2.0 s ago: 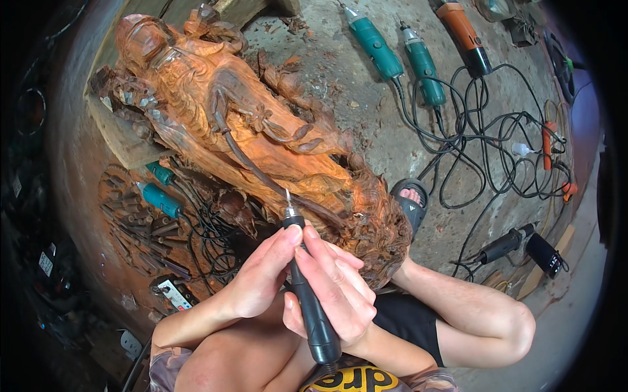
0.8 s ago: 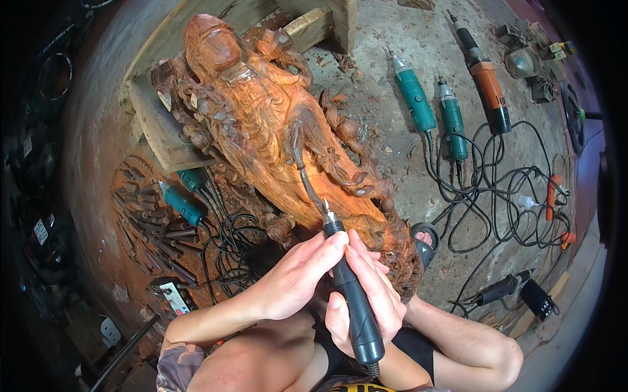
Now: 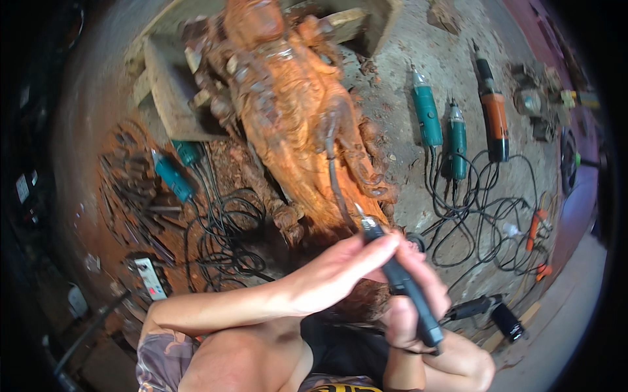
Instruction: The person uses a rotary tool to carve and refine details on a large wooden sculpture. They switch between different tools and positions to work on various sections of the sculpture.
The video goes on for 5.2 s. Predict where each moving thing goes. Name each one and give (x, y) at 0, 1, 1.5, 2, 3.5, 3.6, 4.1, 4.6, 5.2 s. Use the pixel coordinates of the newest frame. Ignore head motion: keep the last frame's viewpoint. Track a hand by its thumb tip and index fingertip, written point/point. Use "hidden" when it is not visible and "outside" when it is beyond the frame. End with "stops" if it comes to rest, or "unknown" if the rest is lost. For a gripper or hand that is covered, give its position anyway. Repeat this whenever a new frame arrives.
black rotary carving tool: (402, 280) (431, 222) (430, 221) (429, 220) (430, 205) (430, 198) (432, 205) (424, 185) (427, 189)
left hand: (389, 234)/(411, 249) (372, 190)/(420, 190) (365, 184)/(418, 187) (364, 185)/(420, 190) (384, 187)/(433, 201) (382, 181)/(433, 196) (390, 193)/(430, 206) (379, 171)/(427, 191) (380, 172)/(429, 191)
right hand: (393, 309)/(401, 245) (420, 234)/(401, 196) (416, 228)/(398, 193) (413, 226)/(397, 190) (443, 202)/(408, 187) (443, 196)/(407, 180) (450, 204)/(410, 190) (443, 178)/(402, 165) (446, 185)/(405, 171)

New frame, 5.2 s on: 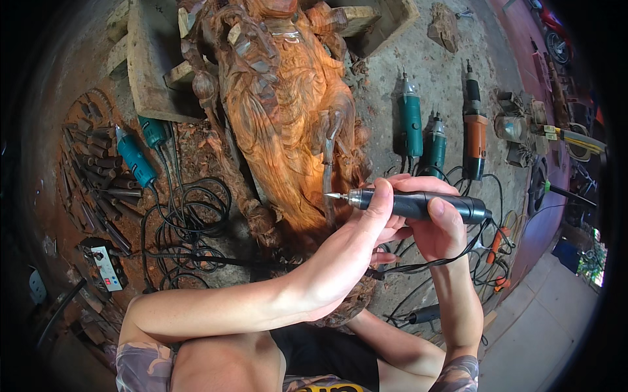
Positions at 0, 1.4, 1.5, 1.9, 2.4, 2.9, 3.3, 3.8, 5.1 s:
black rotary carving tool: (416, 205) (423, 271) (422, 271) (423, 263) (424, 264) (422, 258) (422, 246) (420, 236) (419, 245)
left hand: (372, 183)/(413, 205) (389, 254)/(407, 242) (385, 251)/(409, 242) (389, 245)/(408, 237) (383, 242)/(410, 232) (382, 235)/(410, 220) (381, 219)/(409, 205) (375, 210)/(407, 195) (377, 217)/(406, 198)
right hand: (440, 205)/(394, 183) (420, 284)/(395, 255) (418, 282)/(395, 254) (418, 276)/(397, 249) (418, 278)/(396, 245) (421, 268)/(395, 236) (427, 256)/(398, 220) (430, 244)/(397, 210) (429, 258)/(399, 219)

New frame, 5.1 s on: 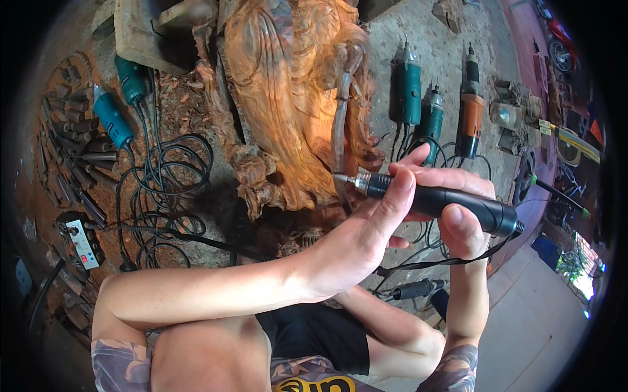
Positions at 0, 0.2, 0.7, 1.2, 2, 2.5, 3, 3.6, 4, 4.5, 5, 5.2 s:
black rotary carving tool: (437, 201) (437, 186) (441, 193) (327, 278) (101, 223) (127, 204) (262, 276) (287, 273) (263, 256) (230, 318) (325, 315) (325, 300)
left hand: (400, 159)/(415, 154) (399, 142)/(416, 143) (414, 148)/(425, 151) (343, 208)/(357, 245) (57, 175)/(79, 190) (90, 154)/(114, 173) (215, 173)/(271, 245) (283, 204)/(331, 237) (247, 169)/(314, 221) (199, 280)/(268, 283) (321, 264)/(337, 273) (327, 245)/(352, 256)
right hand: (450, 214)/(413, 171) (455, 197)/(412, 154) (458, 215)/(421, 156) (323, 283)/(374, 268) (288, 257)/(350, 232) (330, 234)/(347, 212) (249, 311)/(273, 293) (258, 277)/(288, 239) (233, 257)/(262, 204) (216, 311)/(213, 288) (302, 319)/(330, 282) (305, 298)/(337, 259)

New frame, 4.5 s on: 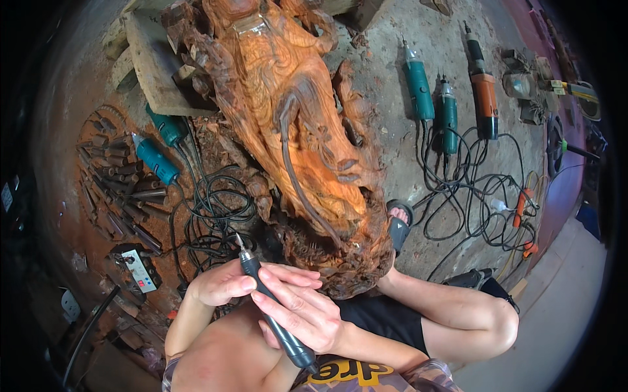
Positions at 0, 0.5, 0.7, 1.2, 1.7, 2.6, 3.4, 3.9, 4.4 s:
black rotary carving tool: (276, 314) (359, 309) (356, 295) (310, 264) (321, 273) (134, 187) (189, 230) outside hidden
large carved wooden statue: (299, 122) (299, 122) (299, 122) (299, 122) (299, 122) (287, 139) (333, 135) stops
left hand: (249, 283)/(308, 285) (349, 264)/(370, 272) (352, 247)/(379, 255) (297, 199)/(337, 217) (315, 219)/(340, 233) (102, 126)/(123, 144) (143, 133)/(181, 172) unknown
right hand: (265, 311)/(261, 289) (338, 314)/(359, 278) (339, 294)/(361, 258) (290, 250)/(309, 212) (295, 271)/(326, 230) (378, 229)/(376, 220) (520, 329)/(527, 316) (410, 273)/(410, 268) (477, 339)/(482, 334)

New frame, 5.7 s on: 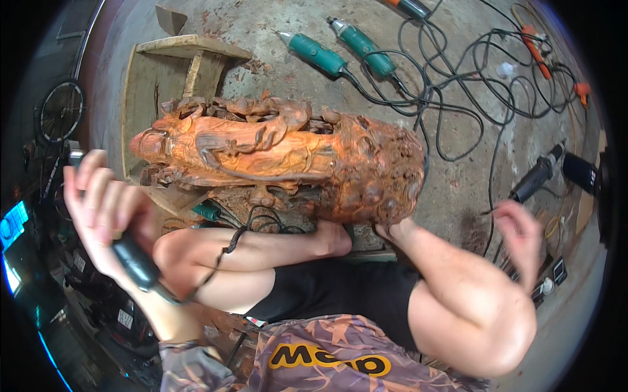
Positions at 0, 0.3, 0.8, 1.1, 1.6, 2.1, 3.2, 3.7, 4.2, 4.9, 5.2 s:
black rotary carving tool: (120, 240) (332, 281) (286, 264) (260, 247) (247, 240) (257, 241) (276, 244) (267, 238) (262, 237) (260, 225) (272, 229)
left hand: (71, 164)/(79, 184) (298, 231)/(333, 253) (268, 220)/(310, 226) (241, 206)/(290, 215) (224, 194)/(270, 202) (240, 199)/(281, 207) (265, 200)/(303, 210) (257, 199)/(290, 206) (244, 208)/(275, 208) (249, 206)/(268, 218) (260, 208)/(278, 224)
right hand: (511, 219)/(511, 203) (400, 312)/(400, 298) (266, 266)/(277, 232) (251, 249)/(249, 215) (241, 242)/(240, 205) (247, 241)/(246, 208) (264, 244)/(266, 212) (251, 248)/(263, 208) (290, 259)/(289, 232) (256, 242)/(259, 224) (269, 247)/(270, 230)

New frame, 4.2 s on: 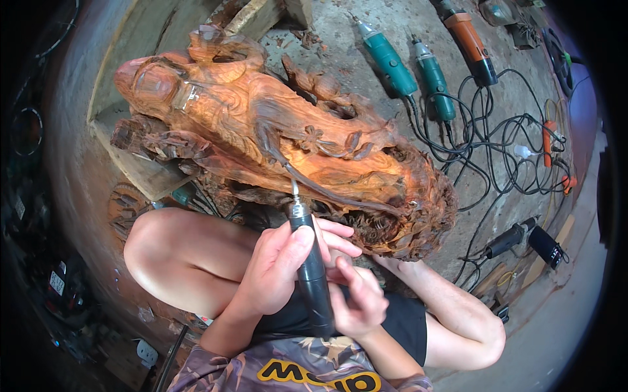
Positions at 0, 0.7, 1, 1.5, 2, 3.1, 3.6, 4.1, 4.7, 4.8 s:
black rotary carving tool: (310, 267) (303, 248) (315, 255) (319, 257) (320, 259) (329, 257) (320, 254) (318, 254) (335, 257) (346, 261)
left hand: (311, 231)/(344, 237) (299, 221)/(313, 240) (314, 228)/(321, 249) (318, 232)/(324, 255) (319, 233)/(325, 255) (325, 237)/(335, 252) (316, 235)/(328, 252) (314, 233)/(329, 252) (333, 236)/(342, 255) (348, 242)/(352, 259)
right hand: (324, 290)/(344, 265) (298, 270)/(292, 242) (308, 277)/(301, 251) (312, 280)/(304, 256) (312, 282)/(305, 260) (317, 275)/(317, 247) (310, 271)/(314, 244) (306, 273)/(311, 245) (323, 274)/(326, 248) (336, 276)/(338, 254)

